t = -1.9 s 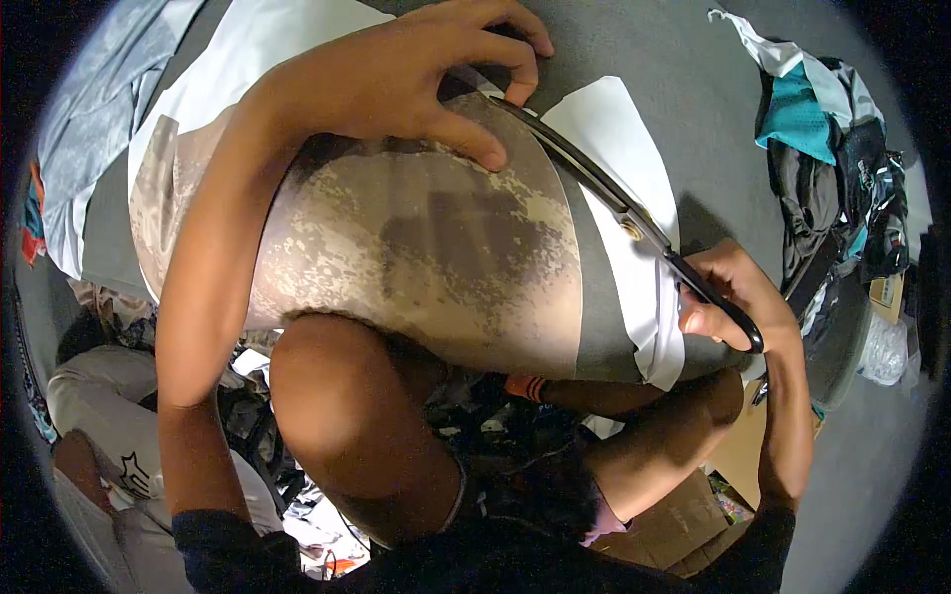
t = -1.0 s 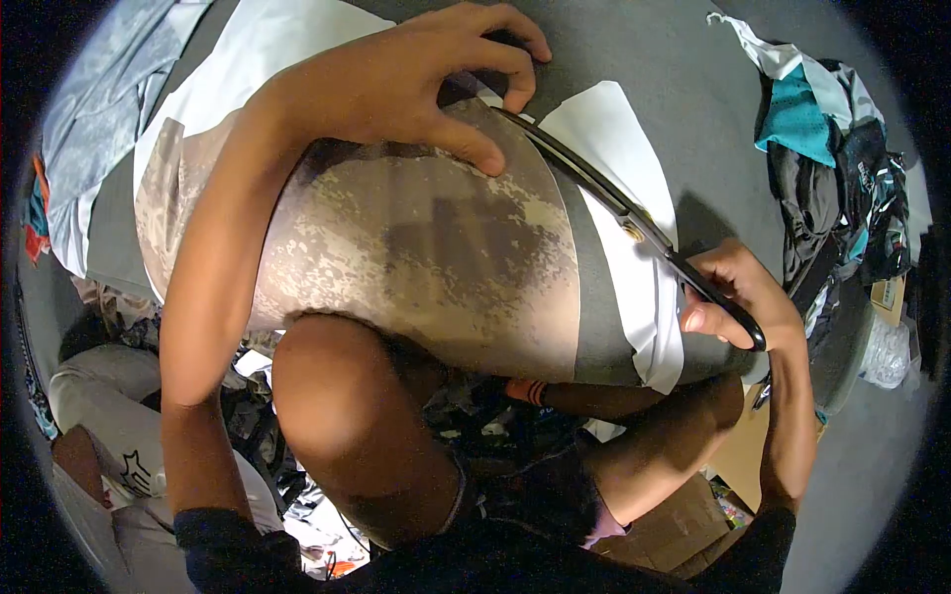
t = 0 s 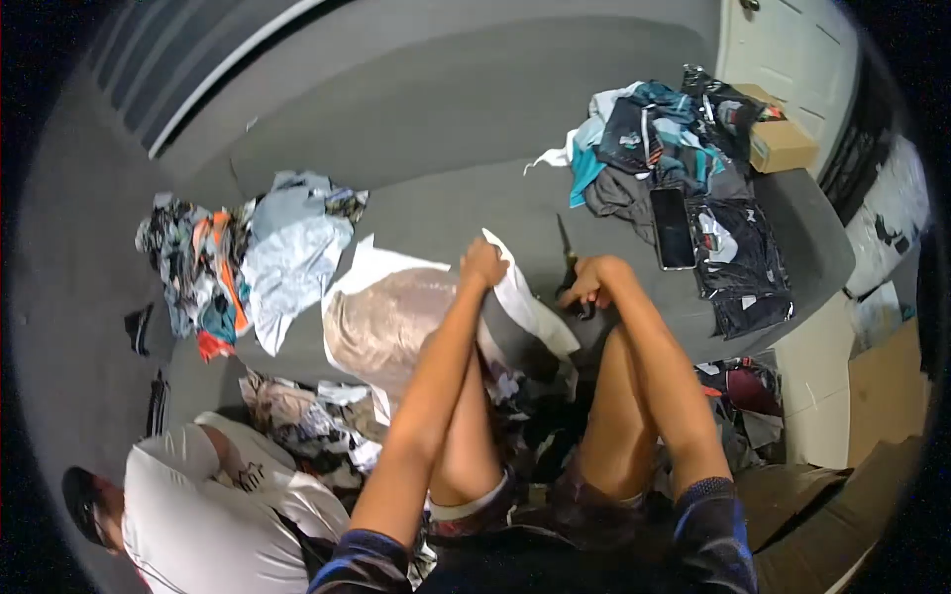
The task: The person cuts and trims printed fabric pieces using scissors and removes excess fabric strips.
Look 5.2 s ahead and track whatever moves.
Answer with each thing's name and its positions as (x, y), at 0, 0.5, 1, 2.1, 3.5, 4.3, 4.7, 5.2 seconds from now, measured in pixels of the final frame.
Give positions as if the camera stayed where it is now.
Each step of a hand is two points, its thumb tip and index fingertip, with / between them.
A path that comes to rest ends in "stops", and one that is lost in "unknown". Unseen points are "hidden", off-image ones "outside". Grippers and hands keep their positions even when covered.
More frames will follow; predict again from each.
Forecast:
white fabric strip: (528, 304) (473, 233) (550, 261) (571, 305) (531, 288) (502, 342) (520, 336) (535, 336)
left hand: (509, 266)/(495, 259) (363, 130)/(380, 137) (403, 197)/(418, 192) (464, 210)/(476, 207) (375, 214)/(386, 213) (398, 335)/(388, 320) (509, 340)/(499, 330) (393, 335)/(407, 342)
right hand: (560, 307)/(590, 299) (546, 317)/(557, 335) (736, 209)/(736, 248) (701, 192)/(708, 237) (775, 249)/(775, 283) (726, 347)/(721, 349) (600, 327)/(575, 328) (773, 281)/(770, 313)

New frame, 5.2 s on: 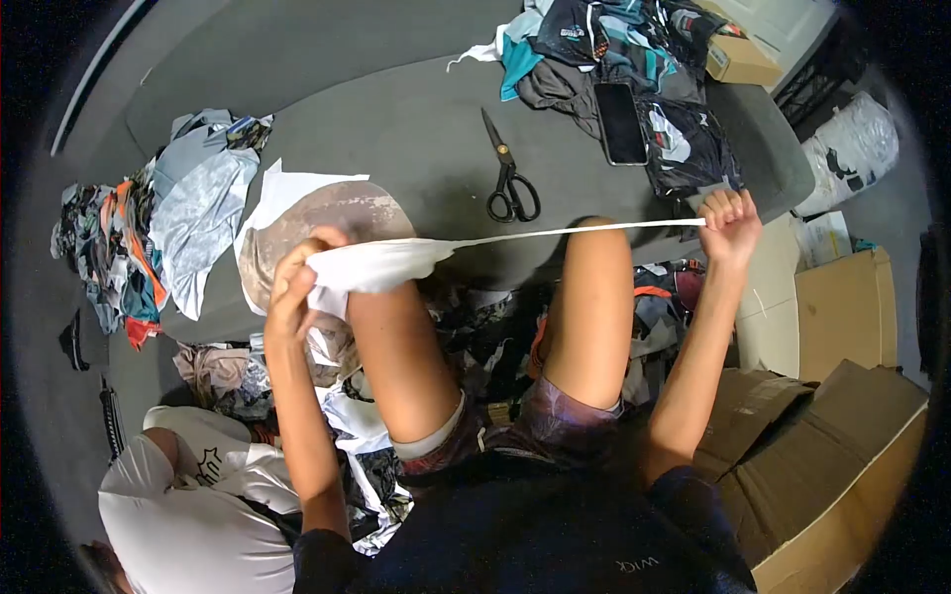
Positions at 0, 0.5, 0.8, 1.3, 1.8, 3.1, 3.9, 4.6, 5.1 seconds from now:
black-handled scissors: (505, 163) (505, 163) (505, 163) (505, 163) (505, 163) (505, 163) (561, 174) (512, 345) (516, 379)
white fabric strip: (483, 241) (503, 316) (498, 243) (504, 215) (485, 229) (480, 277) stops
left hand: (308, 265)/(328, 271) (361, 242)/(384, 255) (243, 216)/(267, 208) (307, 169)/(344, 184) (288, 192)/(310, 208) (523, 374)/(531, 360) (502, 291)/(496, 268) (441, 309)/(437, 273) (491, 354)/(491, 337)
right hand: (744, 186)/(741, 217) (680, 150)/(667, 208) (725, 168)/(719, 206) (754, 200)/(744, 233) (711, 196)/(707, 222) (511, 190)/(519, 187) (552, 186)/(547, 189) (476, 427)/(481, 386) (510, 421)/(525, 400)

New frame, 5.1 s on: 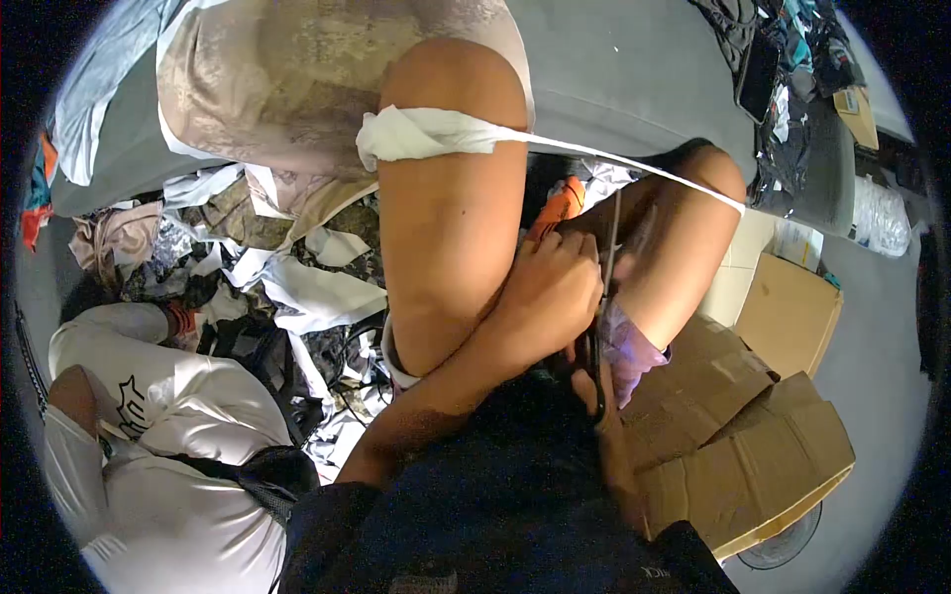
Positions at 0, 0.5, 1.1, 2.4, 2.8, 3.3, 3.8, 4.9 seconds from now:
black-handled scissors: (605, 309) (630, 259) (631, 240) (627, 237) (622, 239) (629, 238) (628, 240) (721, 206)
left hand: (594, 274)/(590, 245) (645, 296)/(639, 248) (636, 265)/(627, 245) (631, 261)/(619, 240) (619, 259)/(614, 238) (633, 260)/(618, 243) (627, 263)/(617, 240) (676, 119)/(682, 90)
right hand: (577, 355)/(589, 327) (579, 309)/(595, 270) (565, 301)/(578, 266) (563, 298)/(574, 291) (563, 298)/(574, 293) (559, 297)/(573, 298) (567, 296)/(576, 294) (650, 229)/(632, 246)

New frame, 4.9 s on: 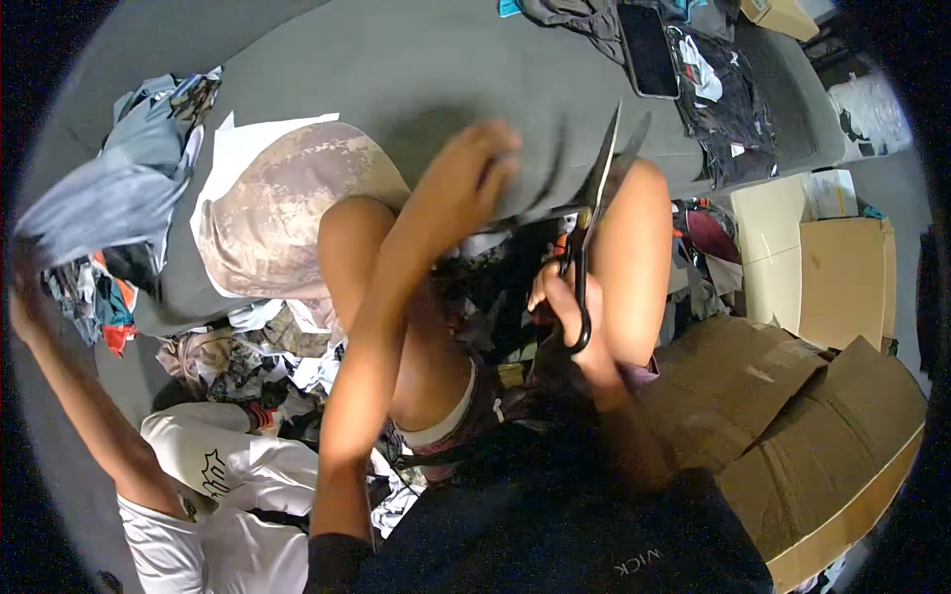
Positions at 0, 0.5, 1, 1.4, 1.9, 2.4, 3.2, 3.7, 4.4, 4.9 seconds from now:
black-handled scissors: (585, 223) (538, 71) (529, 71) (523, 64) stops
beige camouflage fabric panel: (290, 200) (290, 200) (290, 200) (302, 195) (356, 200) (405, 175) (550, 71) (528, 369) (515, 341) (460, 442)
left hand: (511, 171)/(509, 141) (446, 142)/(458, 134) (401, 149)/(419, 137) (221, 169)/(224, 153) (333, 121)/(331, 112) (395, 148)/(391, 139) (216, 234)/(219, 238) (202, 474)/(185, 436) (217, 329)/(217, 298) (168, 441)/(165, 434)
right hand: (542, 273)/(539, 293) (535, 104)/(576, 101) (554, 103)/(568, 80) (421, 127)/(423, 110) (420, 114)/(417, 99) (525, 84)/(525, 76) unknown

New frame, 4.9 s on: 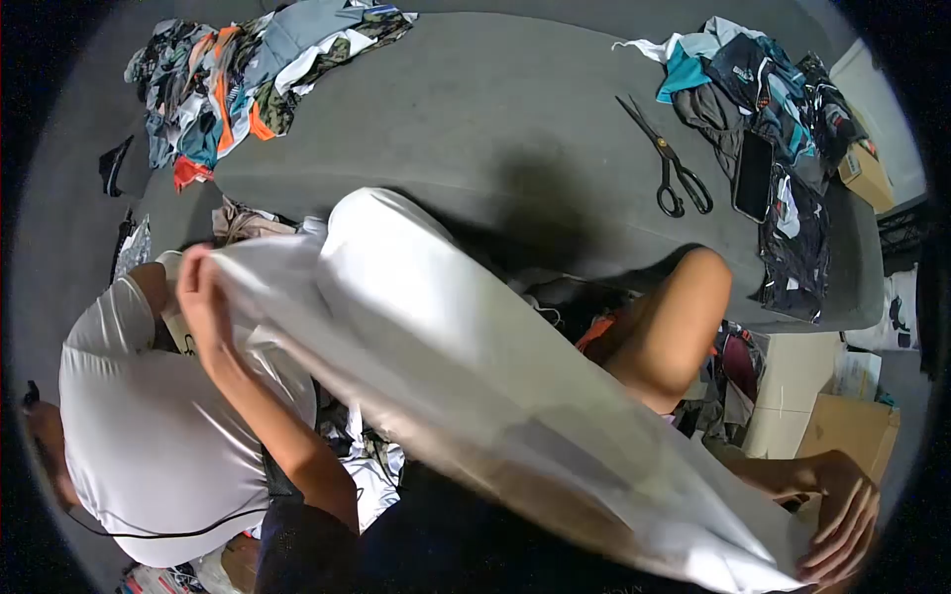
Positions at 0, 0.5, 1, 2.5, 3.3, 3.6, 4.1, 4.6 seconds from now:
black-handled scissors: (664, 151) (664, 151) (664, 151) (664, 151) (665, 154) (669, 163) (665, 183) (655, 208)
beige camouflage fabric panel: (505, 386) (452, 111) (424, 140) (438, 111) (412, 123) (413, 127) (412, 127) (430, 150)
left hand: (207, 257)/(208, 250) (293, 48)/(286, 45) (326, 102)/(312, 93) (545, 139)/(545, 150) (539, 163)/(526, 113) (544, 170)/(536, 133) (520, 175)/(511, 135) (353, 132)/(331, 121)
right hand: (837, 387)/(851, 359) (645, 46)/(646, 53) (551, 132)/(553, 108) (663, 132)/(658, 140) (662, 186)/(681, 174) (660, 210)/(682, 201) (647, 212)/(679, 229) (642, 222)/(648, 256)

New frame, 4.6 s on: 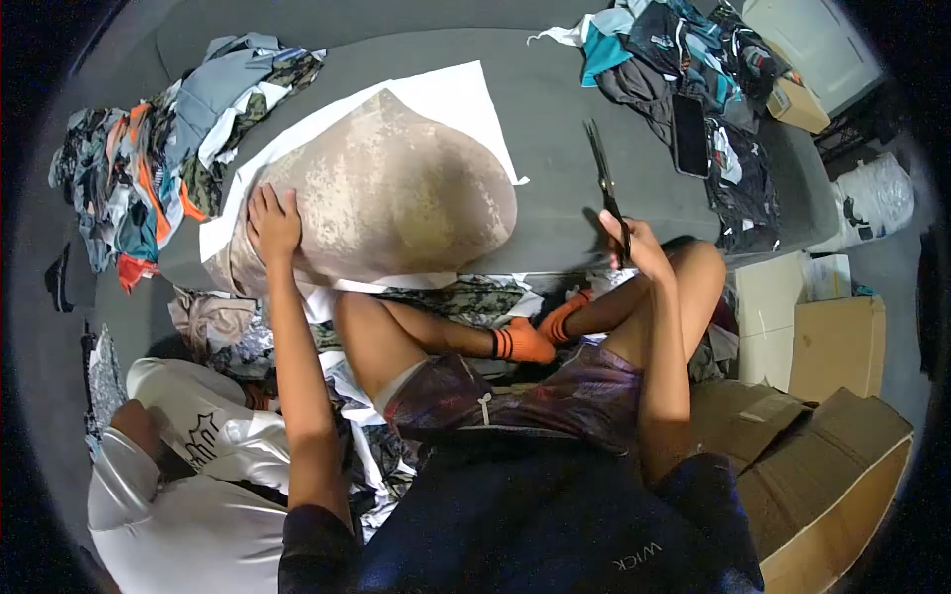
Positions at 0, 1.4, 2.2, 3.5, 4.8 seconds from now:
black-handled scissors: (609, 196) (530, 240) (525, 241) (526, 233) (535, 238)
beige camouflage fabric panel: (371, 190) (375, 169) (366, 190) (371, 185) (378, 179)
left hand: (292, 191)/(265, 185) (511, 150)/(482, 106) (505, 144)/(482, 106) stops
right hand: (602, 214)/(614, 242) (524, 290)/(545, 311) (519, 285)/(525, 300) (529, 276)/(544, 306) (535, 284)/(559, 313)

